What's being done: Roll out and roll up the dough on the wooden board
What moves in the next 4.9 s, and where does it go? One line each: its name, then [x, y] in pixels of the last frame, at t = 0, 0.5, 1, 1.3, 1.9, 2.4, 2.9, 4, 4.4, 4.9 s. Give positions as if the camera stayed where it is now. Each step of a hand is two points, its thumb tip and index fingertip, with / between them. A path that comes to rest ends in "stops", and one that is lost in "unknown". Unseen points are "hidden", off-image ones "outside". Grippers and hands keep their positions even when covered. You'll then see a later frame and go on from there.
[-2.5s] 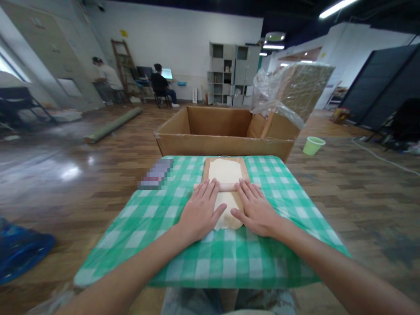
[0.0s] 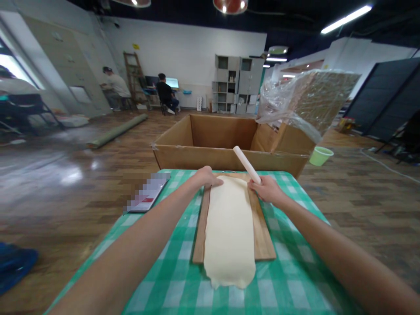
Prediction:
wooden rolling pin: [249, 167] [243, 168] [242, 151] [227, 172] [233, 199] [235, 217] [232, 202] [231, 204] [235, 229] [232, 220]
pale sheet of dough: [230, 222] [230, 217] [229, 203] [230, 207] stops
left hand: [222, 184]/[213, 182] [228, 173]/[219, 172] [222, 167]/[217, 163] [205, 155]/[207, 155] [229, 198]/[225, 190] [226, 236]/[227, 215] [226, 196]/[223, 184] [226, 201]/[224, 193] [234, 255]/[226, 219] [231, 221]/[223, 202]
right hand: [250, 185]/[254, 190] [237, 184]/[245, 184] [239, 167]/[243, 170] [239, 182]/[246, 184] [241, 199]/[240, 186] [253, 260]/[249, 215] [240, 202]/[237, 190] [239, 209]/[235, 198] [250, 276]/[248, 226] [239, 222]/[237, 202]

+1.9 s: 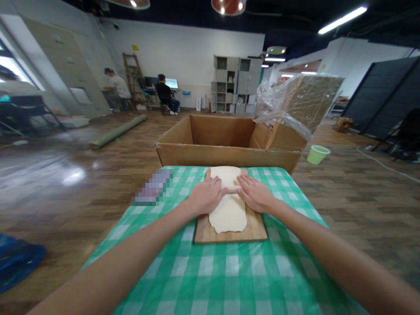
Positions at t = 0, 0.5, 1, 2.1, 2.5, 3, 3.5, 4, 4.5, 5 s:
wooden rolling pin: [230, 191] [231, 204] [229, 193] [228, 194] [231, 214] [229, 208] [228, 200] [230, 225] [232, 212] [229, 198]
left hand: [226, 189]/[223, 182] [223, 219]/[224, 203] [224, 188]/[222, 178] [223, 192]/[222, 186] [230, 234]/[223, 206] [228, 208]/[221, 193] [226, 191]/[219, 184] [226, 248]/[221, 218] [226, 201]/[224, 190] [229, 187]/[224, 178]
right hand: [238, 190]/[237, 179] [246, 238]/[244, 203] [236, 192]/[234, 183] [235, 198]/[232, 189] [243, 250]/[242, 211] [235, 209]/[234, 193] unknown

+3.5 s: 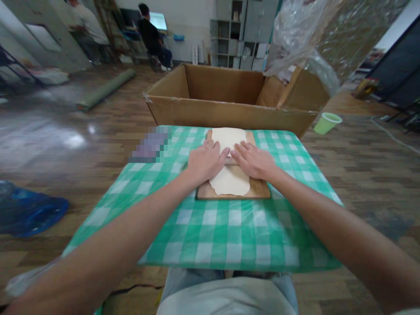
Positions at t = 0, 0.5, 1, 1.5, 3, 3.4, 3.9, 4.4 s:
wooden rolling pin: [230, 161] [232, 183] [234, 172] [231, 160] [236, 183] [238, 178] [235, 187] [239, 199]
left hand: [228, 150]/[221, 145] [228, 203]/[223, 177] [229, 161]/[226, 150] [231, 148]/[226, 139] [230, 160]/[225, 148] [258, 148]/[255, 136] [234, 168]/[231, 155] [245, 202]/[243, 178]

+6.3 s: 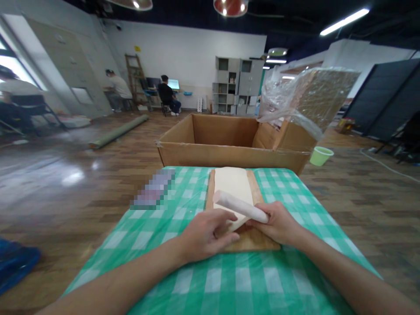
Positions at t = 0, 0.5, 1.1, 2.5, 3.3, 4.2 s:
wooden rolling pin: [244, 208] [273, 197] [263, 189] [259, 170] [268, 209] [256, 168]
pale sheet of dough: [232, 192] [233, 205] [234, 204] [232, 197] [236, 212] [237, 208]
left hand: [235, 235]/[236, 222] [221, 238]/[238, 231] [231, 222]/[221, 235] [233, 159]/[231, 164] [228, 178]/[226, 177] [239, 165]/[235, 166]
right hand: [253, 223]/[254, 227] [259, 221]/[256, 221] [251, 213]/[260, 216] [248, 174]/[252, 179] [255, 218]/[261, 219] [243, 174]/[250, 175]

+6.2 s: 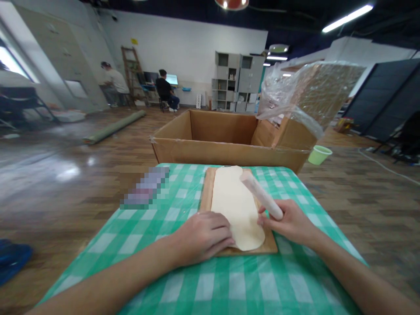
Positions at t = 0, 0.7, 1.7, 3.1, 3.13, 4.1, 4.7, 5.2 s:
wooden rolling pin: [264, 198] [242, 219] [244, 251] [246, 286] [245, 286] [243, 219] [242, 249] [235, 226]
right hand: [257, 221]/[262, 218] [259, 236]/[257, 238] [261, 242]/[254, 243] [251, 258]/[245, 258] [252, 258]/[244, 257] [250, 233]/[250, 224] [258, 250]/[251, 249] [255, 235]/[248, 236]

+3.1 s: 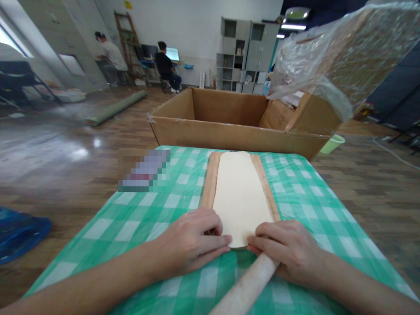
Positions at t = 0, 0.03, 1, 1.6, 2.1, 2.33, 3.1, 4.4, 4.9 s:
wooden rolling pin: [253, 282] [253, 282] [252, 210] [249, 242] [242, 217] [235, 261] [271, 284] hidden [249, 145]
pale sheet of dough: [239, 194] [239, 194] [239, 189] [240, 189] [240, 186] [241, 186] [241, 191] [239, 202] [237, 204]
left hand: [225, 246]/[229, 246] [226, 247]/[229, 246] [228, 249]/[226, 247] [227, 226]/[223, 229] [230, 221]/[226, 224] [234, 238]/[244, 230] [203, 267]/[224, 241] [224, 250]/[226, 244] [229, 162]/[224, 161]
right hand: [260, 252]/[252, 251] [260, 252]/[251, 251] [259, 226]/[259, 216] [267, 244]/[259, 242] [264, 227]/[256, 228] [261, 238]/[243, 229] [291, 266]/[263, 230] unknown

